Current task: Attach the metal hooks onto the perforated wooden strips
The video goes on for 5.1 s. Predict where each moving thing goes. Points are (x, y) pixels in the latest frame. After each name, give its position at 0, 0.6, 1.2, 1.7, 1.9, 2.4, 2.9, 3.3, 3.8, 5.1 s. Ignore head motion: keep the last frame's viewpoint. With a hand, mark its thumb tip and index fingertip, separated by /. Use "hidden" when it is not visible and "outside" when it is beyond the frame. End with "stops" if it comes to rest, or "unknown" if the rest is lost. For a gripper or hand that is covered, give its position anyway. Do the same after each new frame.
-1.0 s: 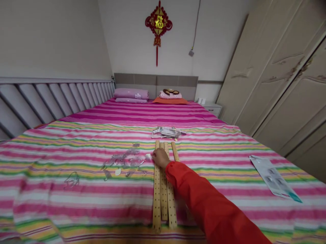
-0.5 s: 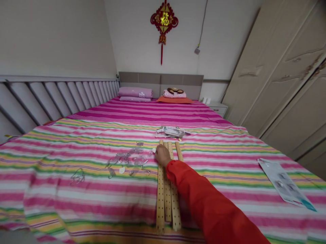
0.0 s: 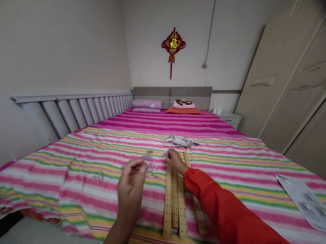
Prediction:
metal hook with white adhesive base: (166, 155) (167, 181) (181, 193) (194, 200) (197, 199) (209, 198) (203, 177) (194, 175) (193, 176) (194, 177)
small clear plastic wrapper: hidden (164, 181) (153, 181) (161, 188) stops
left hand: (143, 167)/(141, 162) (162, 185)/(160, 181) (155, 186)/(158, 185) (162, 191)/(163, 182) (187, 201)/(190, 197) (202, 189)/(199, 190) (202, 174)/(196, 173) (191, 173)/(190, 173) (188, 173)/(189, 173) (145, 183)/(143, 184)
right hand: (169, 158)/(168, 158) (167, 185)/(172, 185) (178, 201)/(184, 201) (195, 206)/(197, 209) (198, 205)/(200, 209) (213, 200)/(209, 205) (204, 175)/(204, 180) (194, 172)/(197, 176) (194, 173)/(196, 176) (186, 200)/(190, 213)

